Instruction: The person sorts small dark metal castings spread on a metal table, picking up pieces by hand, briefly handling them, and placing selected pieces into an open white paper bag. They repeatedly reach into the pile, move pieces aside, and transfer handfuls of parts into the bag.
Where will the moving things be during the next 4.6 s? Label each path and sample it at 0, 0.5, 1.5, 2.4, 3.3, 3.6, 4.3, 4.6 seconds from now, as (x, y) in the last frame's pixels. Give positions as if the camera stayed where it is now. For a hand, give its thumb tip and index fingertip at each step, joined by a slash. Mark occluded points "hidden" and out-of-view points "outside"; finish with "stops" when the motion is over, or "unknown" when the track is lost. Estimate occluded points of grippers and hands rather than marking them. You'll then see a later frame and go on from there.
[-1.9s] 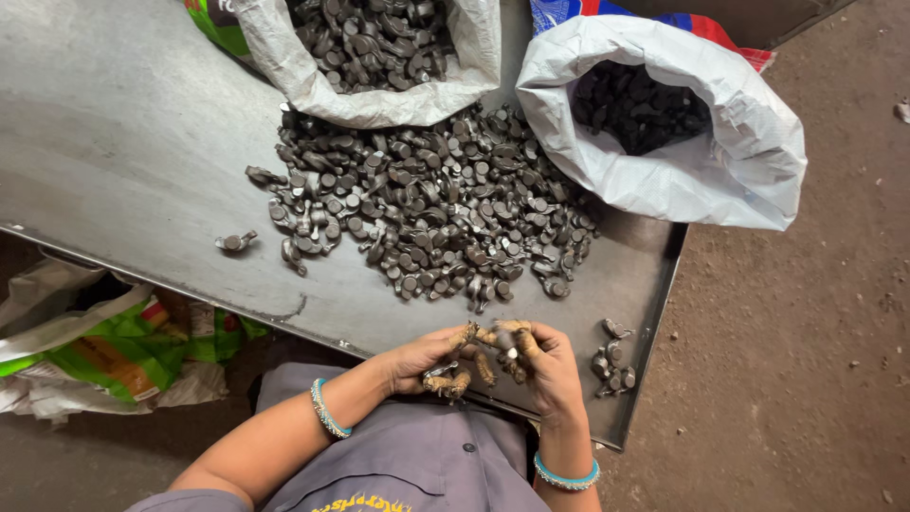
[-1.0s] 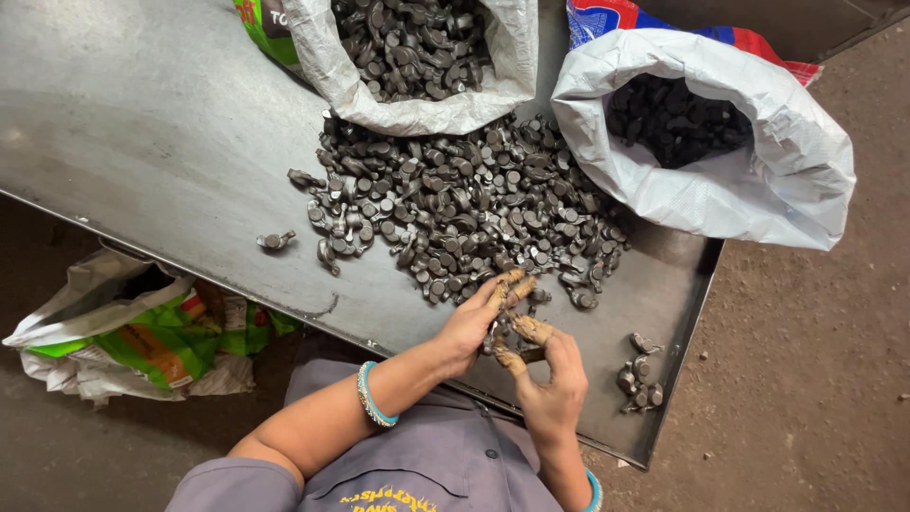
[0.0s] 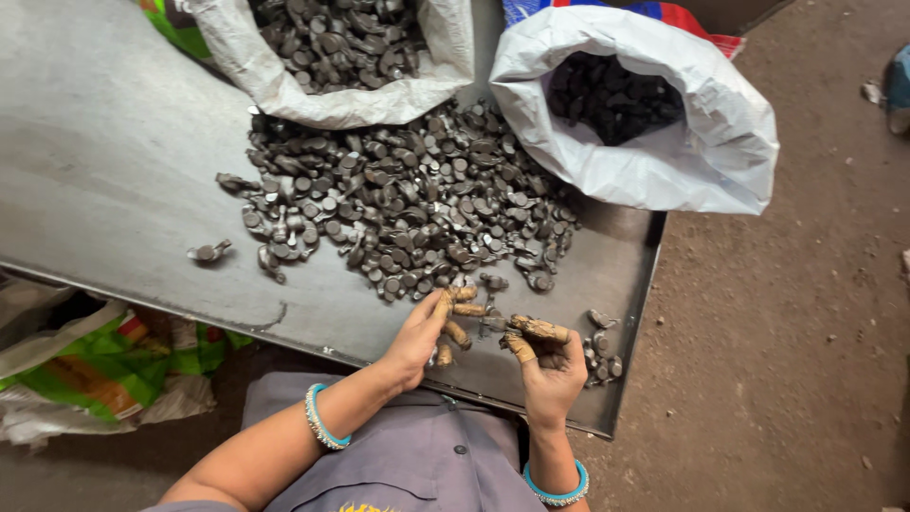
handful of dark metal castings: (438, 346) (437, 370) (440, 366) (440, 364) (441, 364) (439, 366) (445, 362) (447, 363)
small dark metal casting: (496, 324) (602, 372) hidden hidden hidden hidden hidden hidden
small dark metal casting: hidden (494, 314) (521, 324) hidden hidden hidden hidden hidden
small dark metal casting: (493, 282) (493, 282) (493, 282) (500, 300) hidden hidden hidden hidden
small dark metal casting: hidden hidden hidden hidden (537, 300) (542, 321) hidden hidden
left hand: (447, 298)/(469, 295) (457, 326)/(474, 355) (461, 324)/(471, 349) (462, 327)/(472, 352) (464, 329)/(471, 349) (464, 332)/(470, 349) (462, 324)/(475, 346) (462, 331)/(476, 344)
right hand: (517, 339)/(535, 328) (591, 362)/(605, 351) (530, 323)/(522, 307) (492, 306)/(502, 290) (526, 310)/(547, 294) (555, 319)/(551, 301) (514, 288)/(528, 265) (520, 279)/(536, 258)

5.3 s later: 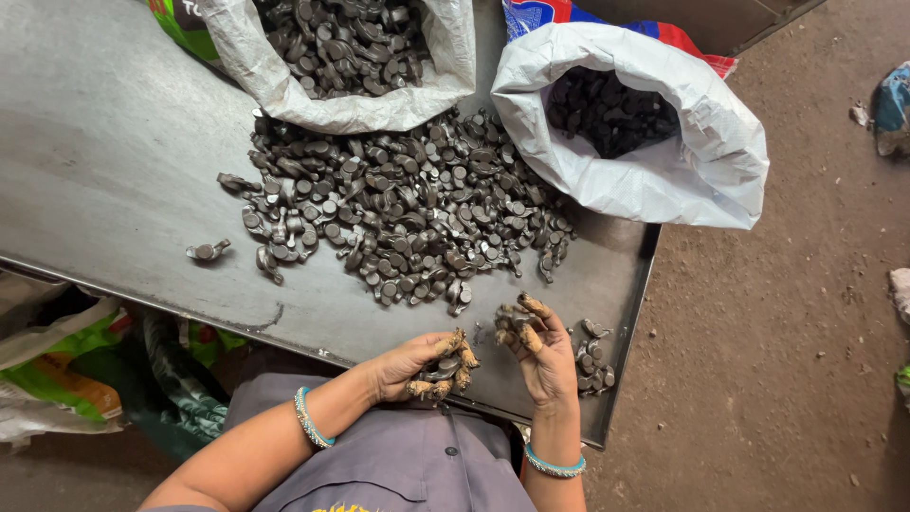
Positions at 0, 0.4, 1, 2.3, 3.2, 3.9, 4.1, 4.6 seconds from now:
small dark metal casting: hidden hidden (508, 314) (487, 349) hidden hidden hidden hidden
small dark metal casting: hidden hidden hidden hidden (478, 312) (478, 312) (474, 314) (500, 312)
right hand: (527, 329)/(527, 303) (484, 309)/(488, 282) (523, 324)/(521, 306) (507, 325)/(505, 316) (533, 304)/(524, 285) (489, 324)/(490, 293) (475, 338)/(475, 304) (490, 324)/(509, 306)

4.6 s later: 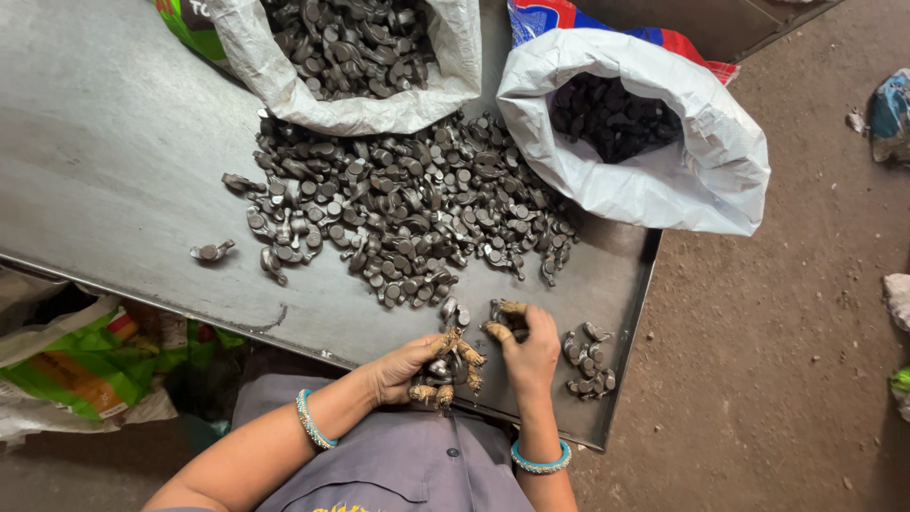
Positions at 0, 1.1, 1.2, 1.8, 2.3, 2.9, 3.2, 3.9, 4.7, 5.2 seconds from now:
handful of dark metal castings: (442, 370) (440, 366) (436, 367) (439, 371) (440, 369) (448, 340) (566, 161) hidden hidden hidden
small dark metal casting: (462, 317) (462, 317) (464, 312) (509, 323) (511, 330) hidden hidden hidden hidden hidden
small dark metal casting: hidden hidden hidden hidden hidden hidden hidden (489, 318) (487, 313) (514, 330)
left hand: (457, 335)/(479, 356) (447, 327)/(473, 342) (441, 326)/(467, 336) (446, 333)/(468, 346) (445, 331)/(476, 348) (444, 306)/(479, 317) (579, 109)/(595, 117) (417, 263)/(419, 224) (402, 306)/(386, 246) (439, 318)/(423, 258)
right hand: (490, 326)/(509, 309) (482, 316)/(489, 298) (462, 325)/(476, 297) (519, 323)/(521, 303) (529, 330)/(519, 317) (491, 294)/(499, 274) (462, 282)/(473, 245) (513, 337)/(509, 317) (474, 325)/(492, 311) (516, 342)/(533, 324)

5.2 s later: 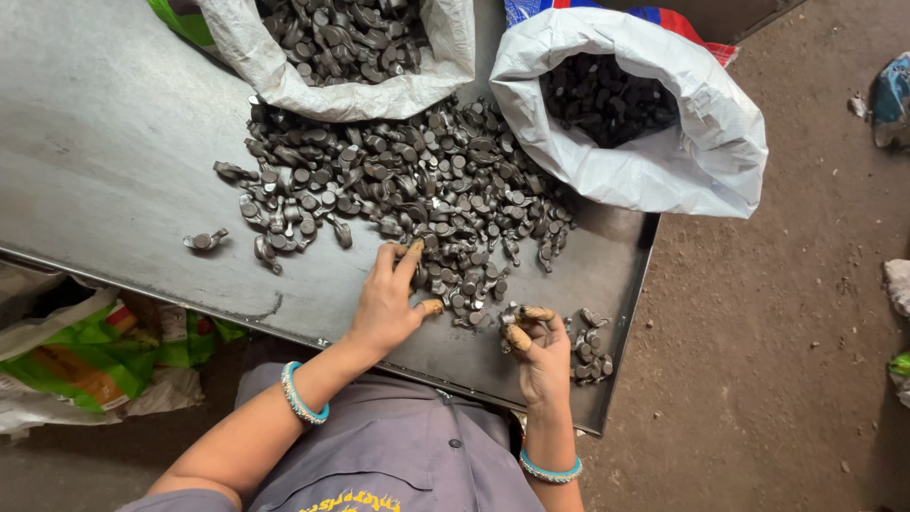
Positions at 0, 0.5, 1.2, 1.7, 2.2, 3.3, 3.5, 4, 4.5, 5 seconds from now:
small dark metal casting: hidden hidden (514, 325) (527, 310) hidden hidden hidden hidden hidden hidden
small dark metal casting: hidden hidden hidden hidden hidden (526, 321) (491, 335) hidden hidden hidden
small dark metal casting: hidden hidden hidden hidden hidden hidden hidden (497, 297) (507, 314) hidden
left hand: (436, 306)/(419, 246) (467, 330)/(466, 309) (455, 331)/(467, 349) (458, 343)/(468, 355) (455, 325)/(472, 342) (456, 336)/(474, 341) (447, 321)/(475, 328) (448, 324)/(470, 338) (447, 324)/(474, 330) (442, 317)/(467, 328)
right hand: (513, 329)/(530, 311) (518, 323)/(513, 310) (498, 324)/(516, 310) (535, 317)/(532, 296) (499, 311)/(503, 282) (541, 314)/(527, 302) (510, 320)/(500, 310) (497, 305)/(509, 282) (520, 321)/(515, 306) (463, 291)/(485, 269)

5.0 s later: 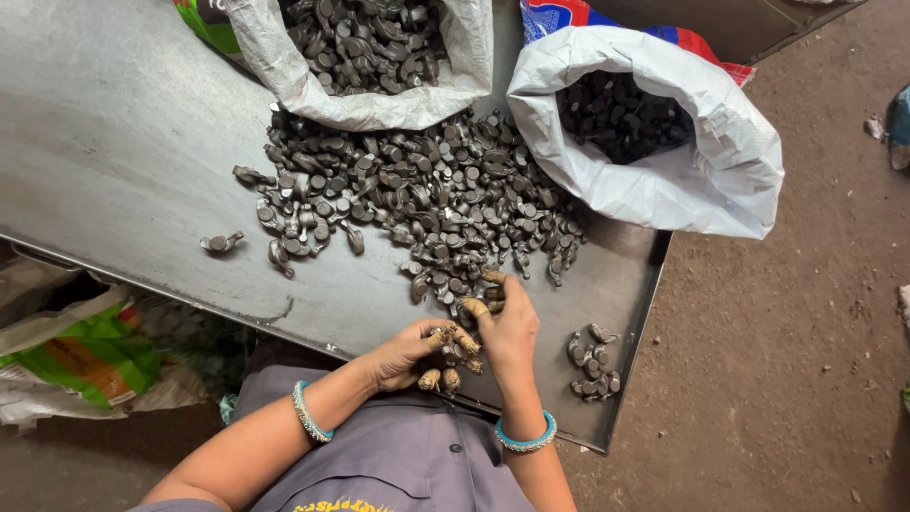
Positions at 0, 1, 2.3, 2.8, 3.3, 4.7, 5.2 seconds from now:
handful of dark metal castings: (445, 356) (448, 359) (427, 350) (428, 350) (434, 354) hidden hidden
small dark metal casting: (488, 296) (522, 319) hidden hidden hidden hidden hidden
small dark metal casting: hidden hidden (493, 347) (536, 333) (465, 331) hidden hidden
small dark metal casting: hidden hidden hidden hidden hidden (505, 323) (526, 322)
left hand: (449, 326)/(474, 338) (450, 334)/(475, 349) (433, 311)/(461, 323) (432, 314)/(466, 330) (446, 318)/(467, 325) (426, 312)/(425, 258) (451, 309)/(449, 281)
right hand: (471, 301)/(494, 279) (536, 331)/(541, 304) (479, 351)/(492, 333) (544, 334)/(535, 328) (471, 349)/(480, 326) (515, 327)/(520, 309) (533, 331)/(529, 314)

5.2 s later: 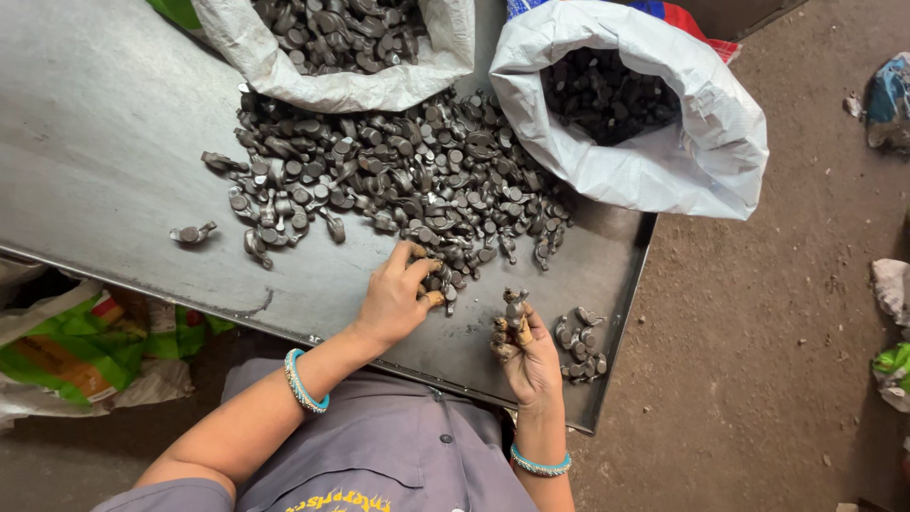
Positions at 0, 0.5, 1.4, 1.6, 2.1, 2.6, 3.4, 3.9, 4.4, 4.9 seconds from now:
handful of dark metal castings: hidden hidden (435, 308) (441, 310) (444, 323) (418, 296) (433, 311) (388, 291) (421, 309) (437, 318)
small dark metal casting: (513, 307) (508, 311) (492, 301) (479, 306) (478, 310) hidden hidden hidden hidden hidden
small dark metal casting: hidden hidden hidden hidden hidden (468, 267) (460, 302) hidden hidden hidden
small dark metal casting: hidden hidden hidden hidden hidden hidden hidden (487, 308) (507, 314) (509, 307)
left hand: (438, 297)/(435, 268) (452, 299)/(448, 269) (468, 323)/(463, 301) (471, 321)/(462, 309) (459, 300)/(462, 306) (435, 280)/(435, 283) (432, 274)/(451, 286) (416, 295)/(412, 263) (444, 323)/(434, 278) (455, 312)/(461, 305)
right hand: (521, 316)/(516, 299) (518, 320)/(515, 299) (507, 312)/(519, 294) (499, 316)/(508, 298) (500, 307)/(491, 295) (464, 270)/(481, 244) (485, 296)/(478, 282) (483, 322)/(495, 302) (514, 310)/(513, 293) (517, 314)/(513, 297)

